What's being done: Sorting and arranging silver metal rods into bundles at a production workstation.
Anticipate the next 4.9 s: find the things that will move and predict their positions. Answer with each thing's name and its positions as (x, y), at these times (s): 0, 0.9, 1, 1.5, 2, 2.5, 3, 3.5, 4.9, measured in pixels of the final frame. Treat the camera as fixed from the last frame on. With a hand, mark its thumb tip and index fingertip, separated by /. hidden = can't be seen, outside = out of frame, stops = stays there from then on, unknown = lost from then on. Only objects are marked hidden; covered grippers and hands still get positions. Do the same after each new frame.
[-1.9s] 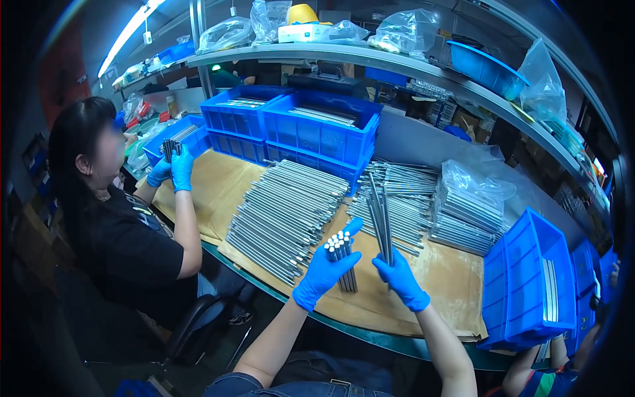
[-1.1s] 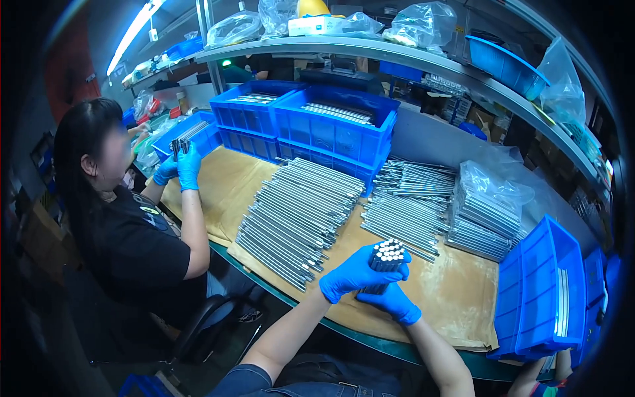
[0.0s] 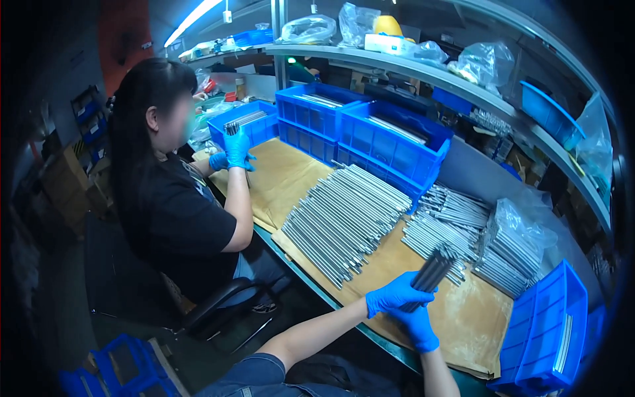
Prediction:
bundle of silver metal rods: (425, 282) (414, 355) (402, 351) (398, 355) (398, 355) (396, 355) (398, 354) (395, 355) (390, 352)
left hand: (433, 301)/(437, 290) (415, 366)/(412, 380) (407, 364)/(409, 371) (395, 366)/(395, 371) (387, 365)/(394, 368) (387, 366)/(392, 367) (394, 368)/(394, 367) (386, 366)/(387, 366) (385, 364)/(389, 362)
right hand: (391, 307)/(397, 295) (392, 376)/(393, 375) (383, 381)/(378, 373) (383, 382)/(376, 371) (391, 387)/(383, 375) (388, 391)/(381, 376) (387, 389)/(380, 375) (387, 389)/(379, 377) (387, 391)/(380, 382)

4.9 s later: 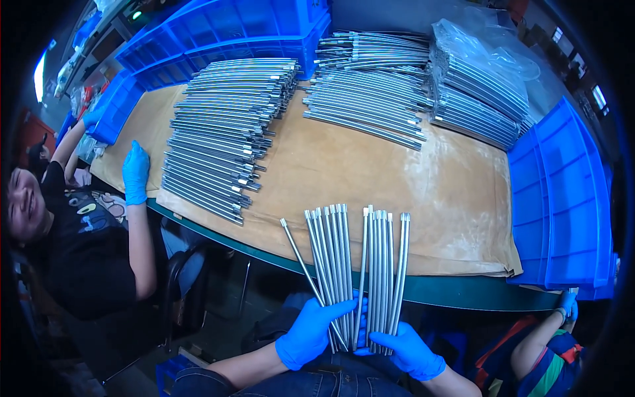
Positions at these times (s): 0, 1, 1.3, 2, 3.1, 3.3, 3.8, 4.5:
right hand: (372, 335)/(362, 320) (373, 338)/(363, 323) (369, 338)/(364, 320) (367, 334)/(351, 310) (396, 313)/(349, 299) (396, 316)/(347, 302) unknown

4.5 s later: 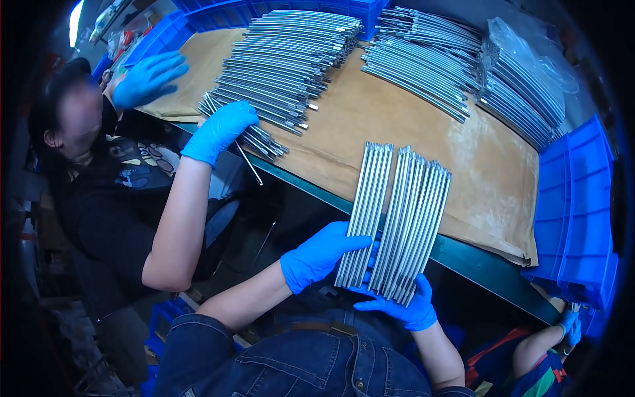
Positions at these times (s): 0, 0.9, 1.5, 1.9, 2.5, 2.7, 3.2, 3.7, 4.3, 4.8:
left hand: (371, 239)/(380, 235) (382, 239)/(388, 233) (378, 229)/(386, 234) (372, 224)/(385, 240) (351, 203)/(346, 190) (374, 196)/(373, 187) (350, 143)/(345, 143) (315, 159)/(309, 164) (362, 244)/(366, 235) (378, 250)/(384, 241)

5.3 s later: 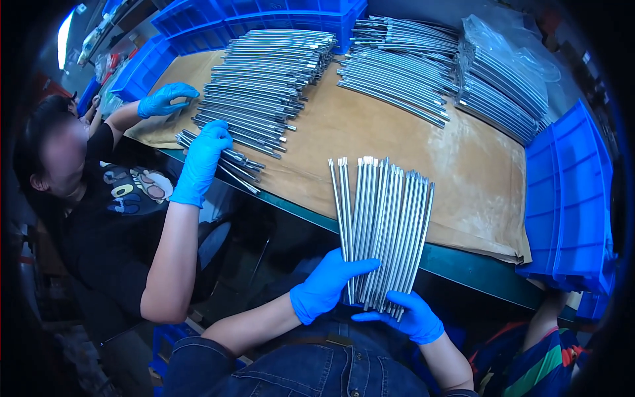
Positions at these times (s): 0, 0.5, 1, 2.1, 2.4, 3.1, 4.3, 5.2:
bundle of silver metal rods: (384, 235) (381, 235) (378, 238) (375, 239) (374, 239) (369, 236) stops
left hand: (373, 261)/(379, 248) (368, 255)/(377, 254) (348, 252)/(368, 253) (358, 254)/(370, 257) (355, 255)/(367, 252) (354, 253)/(363, 244) (360, 256)/(368, 251) (360, 262)/(368, 251)
right hand: (390, 294)/(371, 271) (393, 290)/(372, 275) (401, 288)/(382, 280) (389, 298)/(376, 282) (385, 300)/(374, 284) (369, 298)/(371, 274) (370, 297)/(366, 275) (377, 299)/(372, 278)

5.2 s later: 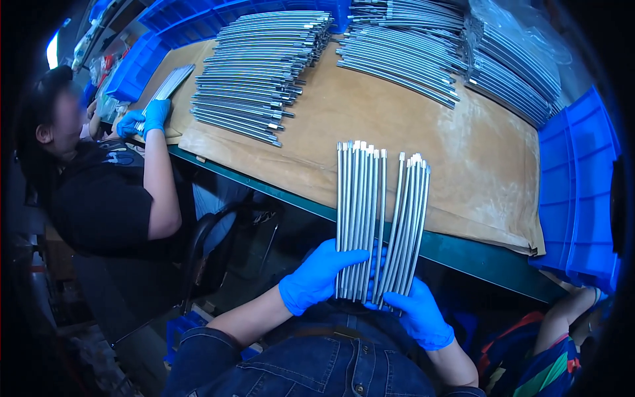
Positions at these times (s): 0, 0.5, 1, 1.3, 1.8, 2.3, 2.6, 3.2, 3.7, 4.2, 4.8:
bundle of silver metal rods: (378, 224) (380, 230) (380, 227) (371, 227) (312, 222) (413, 93) (434, 138) (374, 148) (347, 144) (334, 138) (370, 125)
left hand: (367, 255)/(376, 242) (386, 264)/(403, 255) (388, 263)/(405, 258) (379, 261)/(398, 261) (302, 197)/(341, 238) (313, 108)/(339, 94) (438, 154)/(435, 62) (397, 165)/(417, 116) (346, 138)/(366, 106) (324, 126)/(344, 98) (388, 101)/(400, 73)
right hand: (385, 294)/(379, 270) (375, 292)/(359, 266) (399, 321)/(393, 301) (392, 248)/(378, 210) (314, 216)/(282, 202) (369, 110)/(373, 98) (389, 165)/(390, 141) (367, 188)/(365, 161) (359, 190)/(357, 163) (356, 191)/(355, 152) (354, 151)/(347, 133)

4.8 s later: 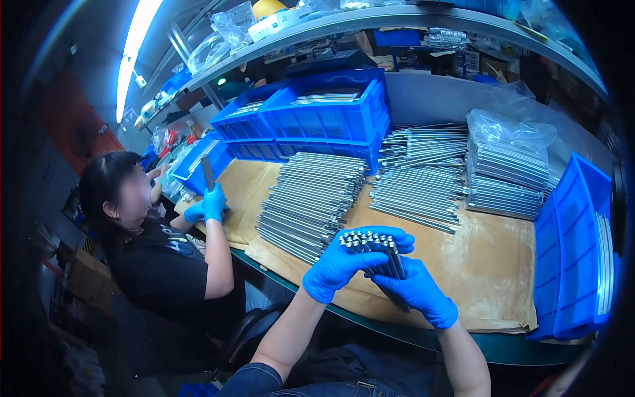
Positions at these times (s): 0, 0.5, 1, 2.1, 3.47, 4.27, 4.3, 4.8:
bundle of silver metal rods: (383, 265) (382, 270) (386, 272) (369, 283) (370, 272) (363, 275) (365, 272) (382, 274)
left hand: (389, 257)/(400, 234) (382, 261)/(390, 240) (380, 260)/(385, 241) (367, 290)/(386, 254) (375, 278)/(376, 258) (364, 275)/(370, 262) (368, 272)/(375, 257) (380, 266)/(391, 243)
right hand: (374, 279)/(371, 266) (377, 282)/(375, 270) (384, 278)/(383, 265) (367, 296)/(371, 284) (367, 294)/(366, 277) stops

